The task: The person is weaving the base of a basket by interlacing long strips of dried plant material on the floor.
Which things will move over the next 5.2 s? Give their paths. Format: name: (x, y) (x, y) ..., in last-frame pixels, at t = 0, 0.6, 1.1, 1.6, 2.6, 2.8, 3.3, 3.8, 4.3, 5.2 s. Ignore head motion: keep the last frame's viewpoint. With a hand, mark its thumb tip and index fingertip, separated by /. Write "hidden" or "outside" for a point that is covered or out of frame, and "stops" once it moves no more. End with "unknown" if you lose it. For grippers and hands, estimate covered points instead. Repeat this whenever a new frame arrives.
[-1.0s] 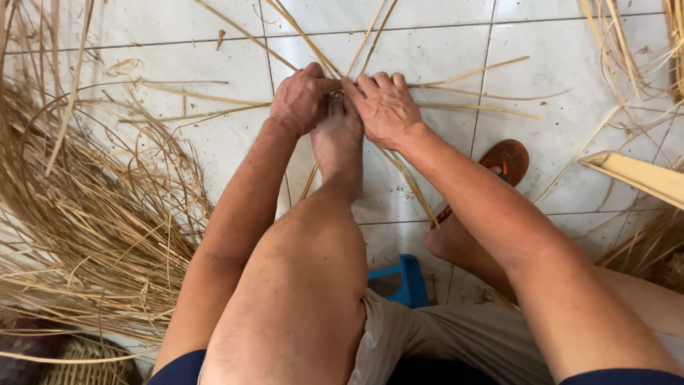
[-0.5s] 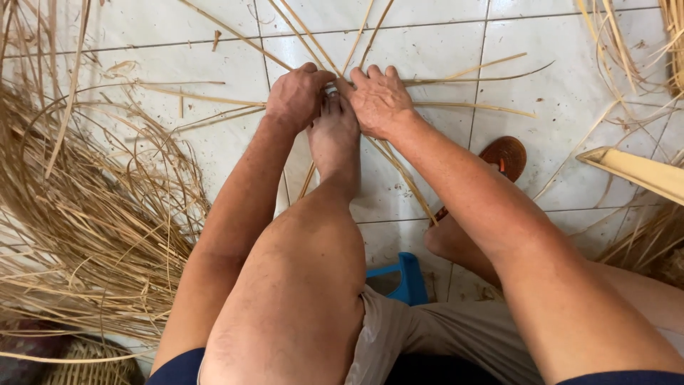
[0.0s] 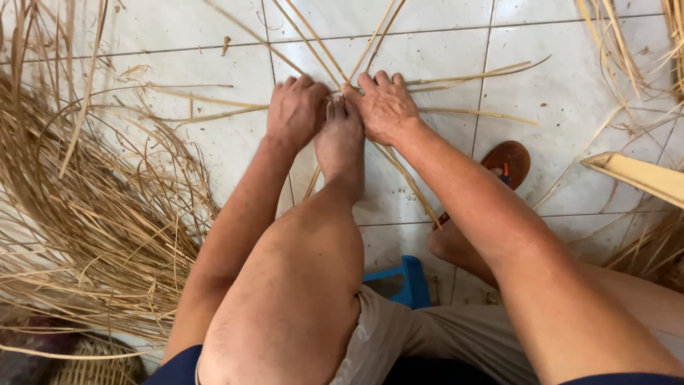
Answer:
long dried plant strip: (254, 37) (255, 22) (255, 22) (237, 7) outside outside (272, 17) (214, 94) (192, 10) (265, 5)
long dried plant strip: (305, 40) (305, 40) (305, 40) (305, 40) outside outside (209, 89) (200, 42) (264, 8) outside
left hand: (326, 98)/(325, 97) (320, 105)/(308, 97) (332, 103)/(329, 84) (336, 84)/(328, 78) (334, 91)/(327, 69) (334, 86)/(323, 72) (323, 95)/(322, 97) (326, 90)/(324, 97) (328, 85)/(329, 92) (332, 87)/(334, 71)
right hand: (355, 114)/(347, 90) (354, 106)/(343, 94) (364, 113)/(344, 94) (357, 121)/(346, 89) (368, 116)/(348, 91) (369, 120)/(347, 91) (365, 120)/(348, 89) (361, 110)/(355, 97) (361, 116)/(347, 97) (374, 115)/(352, 89)

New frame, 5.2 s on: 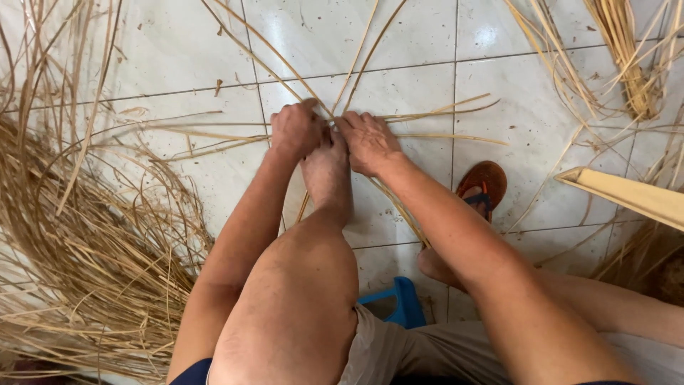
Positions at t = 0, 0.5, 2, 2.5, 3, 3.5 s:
long dried plant strip: (251, 55) (195, 70) (236, 100) (219, 54) stops
long dried plant strip: (267, 46) (236, 36) (255, 69) stops
left hand: (317, 121)/(319, 106) (326, 111)/(339, 107) (351, 99)/(347, 100) (325, 132)/(327, 127) (328, 135)/(331, 128) (317, 124)/(327, 114)
right hand: (357, 145)/(336, 123) (360, 144)/(353, 133) (356, 154)/(343, 139) (354, 153)/(332, 126) (356, 149)/(339, 132) (362, 146)/(360, 134)

